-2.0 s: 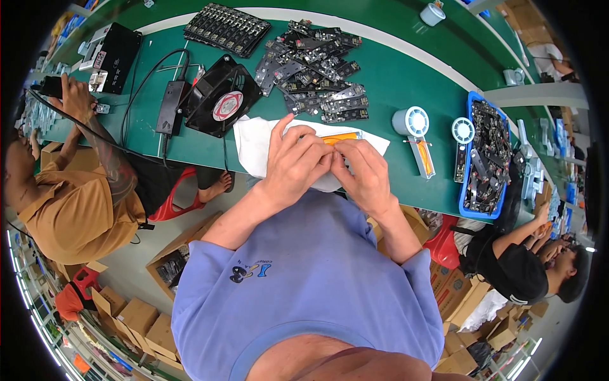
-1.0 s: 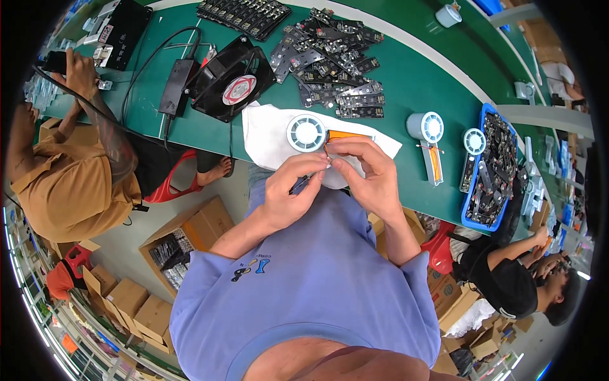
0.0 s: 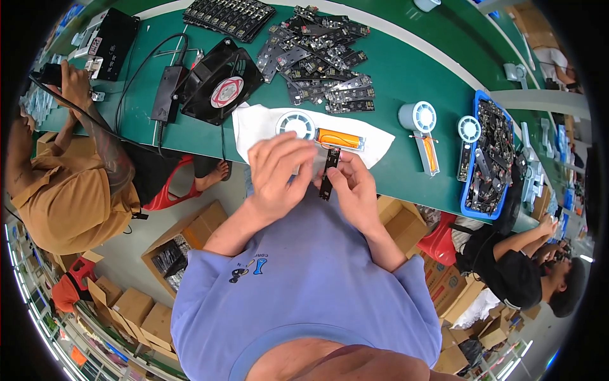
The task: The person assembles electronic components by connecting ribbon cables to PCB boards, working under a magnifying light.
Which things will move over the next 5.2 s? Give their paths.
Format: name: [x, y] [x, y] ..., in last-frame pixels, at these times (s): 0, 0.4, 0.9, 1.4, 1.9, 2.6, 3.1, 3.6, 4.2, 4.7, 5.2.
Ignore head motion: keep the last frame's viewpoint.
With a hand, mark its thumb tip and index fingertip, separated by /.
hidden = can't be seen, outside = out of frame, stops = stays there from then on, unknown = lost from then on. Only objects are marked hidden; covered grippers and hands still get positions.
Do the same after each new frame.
light blue handheld fan housing: [317, 133] [320, 135] [319, 133] [318, 132] [313, 128] [316, 133] [315, 132] [316, 134] [308, 130] [410, 4] outside
narrow black circuit board: [329, 172] [332, 167] [335, 166] [331, 168] [344, 152] [340, 149] [333, 143] [327, 137] [321, 134] [428, 20] [436, 6]
left hand: [308, 160]/[310, 150] [317, 152]/[322, 145] [321, 152]/[324, 146] [318, 151]/[322, 143] [305, 149]/[319, 134] [297, 143]/[310, 132] [305, 141]/[314, 123] [310, 143]/[320, 123] [310, 135]/[319, 114] [316, 163]/[323, 153] [315, 165]/[322, 155]
right hand: [327, 171]/[329, 156] [326, 175]/[331, 150] [334, 160]/[337, 142] [327, 170]/[331, 147] [339, 156]/[341, 140] [339, 158]/[338, 142] [338, 156]/[337, 139] [334, 152]/[326, 135] [336, 150]/[331, 132] [425, 31]/[424, 27] [432, 10]/[439, 14]

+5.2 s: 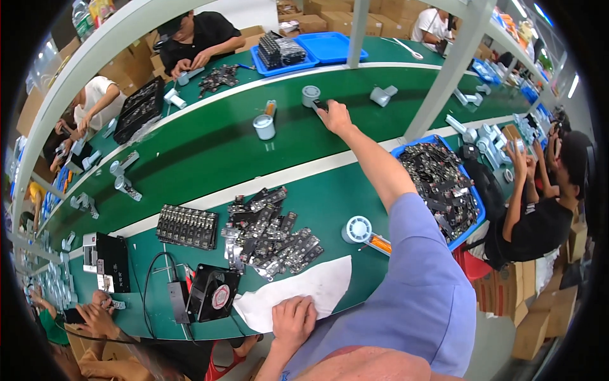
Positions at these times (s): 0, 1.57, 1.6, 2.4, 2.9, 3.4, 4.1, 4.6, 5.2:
light blue handheld fan housing: [313, 98] [292, 153] [292, 153] [292, 153] [292, 153] [292, 153] [292, 153] [292, 153] hidden
narrow black circuit board: [322, 106] [299, 143] [299, 143] [299, 143] [299, 143] [299, 143] [299, 143] [299, 143] hidden
light blue handheld fan housing: [383, 95] [303, 283] [302, 281] [307, 276] [307, 278] [309, 271] stops
narrow black circuit board: hidden hidden hidden [305, 253] [337, 270] [338, 281] [325, 280] [330, 285] [331, 290]
left hand: [312, 306]/[311, 298] [295, 312]/[291, 284] [295, 310]/[293, 283] [304, 305]/[302, 297] [302, 295]/[297, 290] [305, 295]/[302, 290] [311, 298]/[307, 294] stops
right hand: [322, 110]/[330, 108] [315, 234]/[310, 227] [305, 231]/[300, 224] [299, 254]/[292, 245] [334, 275]/[333, 268] [336, 284]/[330, 272] [313, 290]/[312, 275] [323, 283]/[320, 274] [322, 291]/[319, 280]

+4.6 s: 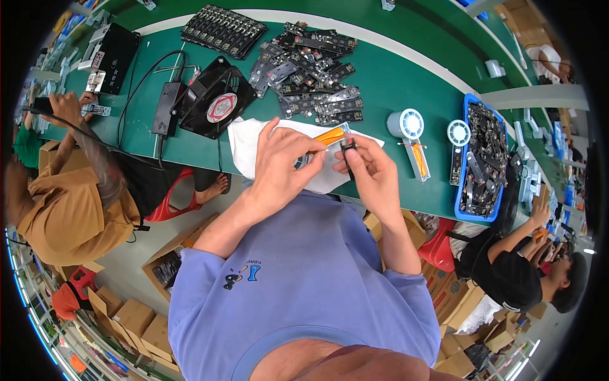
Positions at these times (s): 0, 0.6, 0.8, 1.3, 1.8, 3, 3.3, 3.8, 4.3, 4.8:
narrow black circuit board: [349, 159] [347, 166] [347, 167] [347, 166] [345, 169] [340, 152] [341, 156] [338, 156] stops
left hand: [321, 157]/[321, 150] [322, 159]/[323, 153] [322, 159]/[324, 154] [321, 159]/[324, 154] [323, 163]/[325, 157] [308, 168]/[320, 159] [316, 164]/[322, 156] [317, 156]/[320, 151] stops
right hand: [344, 153]/[345, 141] [337, 162]/[340, 148] [337, 163]/[340, 149] [335, 164]/[338, 149] [332, 163]/[340, 152] [335, 155]/[336, 148] [341, 154]/[335, 146] [338, 157]/[335, 145] [333, 163]/[332, 150] [333, 162]/[332, 149]

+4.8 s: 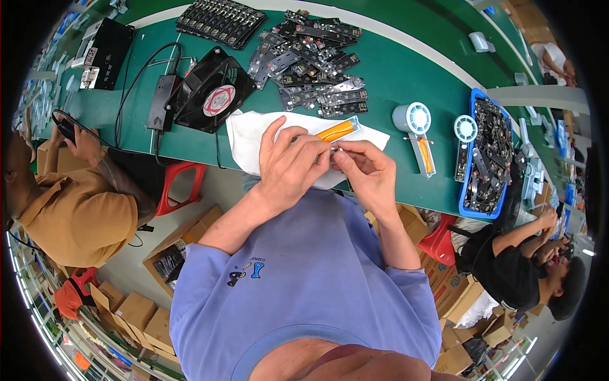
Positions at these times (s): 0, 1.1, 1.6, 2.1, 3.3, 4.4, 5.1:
light blue handheld fan housing: [325, 134] [324, 133] [312, 145] stops
narrow black circuit board: [339, 152] [335, 171] [303, 185] [296, 189] [306, 189] [314, 177] [351, 160]
left hand: [322, 151]/[323, 147] [320, 154]/[325, 146] [302, 189]/[298, 172] [310, 190]/[311, 176] [308, 192]/[304, 178] [307, 188]/[303, 173] [315, 156]/[321, 145]
right hand: [336, 156]/[335, 143] [336, 156]/[336, 144] [326, 169]/[323, 162] [325, 177]/[321, 169] [324, 180]/[318, 168] [328, 173]/[332, 155] [346, 170]/[350, 150]

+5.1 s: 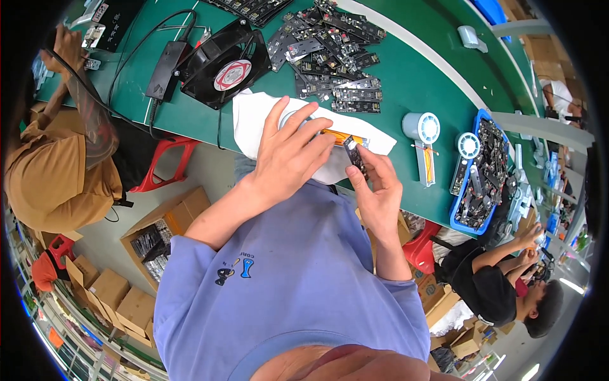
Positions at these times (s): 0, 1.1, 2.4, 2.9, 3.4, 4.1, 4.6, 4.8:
light blue handheld fan housing: [323, 133] [316, 132] [316, 136] [323, 131] [324, 131] [394, 24] outside outside
narrow black circuit board: [357, 158] [346, 143] [331, 139] [336, 134] [334, 136] [413, 45] outside outside
left hand: [322, 148]/[330, 138] [302, 144]/[314, 134] [314, 147]/[322, 130] [320, 142]/[329, 125] [316, 139]/[323, 126] [320, 164]/[331, 149] [308, 167]/[322, 155] [304, 169]/[317, 156]
right hand: [350, 168]/[357, 148] [348, 156]/[350, 134] [339, 153]/[335, 131] [344, 144]/[339, 123] [335, 148]/[334, 127] [410, 55]/[415, 50] outside outside

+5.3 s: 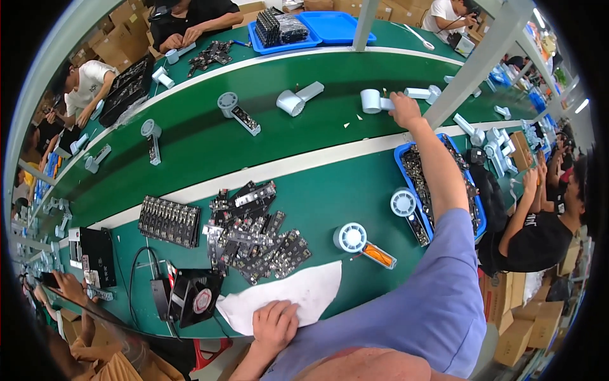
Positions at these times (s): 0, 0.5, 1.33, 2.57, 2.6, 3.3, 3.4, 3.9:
light blue handheld fan housing: [379, 102] [294, 254] [294, 301] [296, 300] stops
narrow black circuit board: hidden hidden [246, 222] [316, 290] [315, 290] [316, 295] [319, 295] [312, 300]
left hand: [292, 315]/[295, 305] [297, 318]/[261, 295] [289, 316]/[290, 309] [295, 303]/[293, 299] stops
right hand: [391, 113]/[390, 100] [336, 245]/[323, 235] [258, 231]/[253, 214] [312, 295]/[313, 285] [310, 295]/[312, 286] [310, 300]/[307, 286] [311, 298]/[306, 286] [306, 303]/[301, 292]

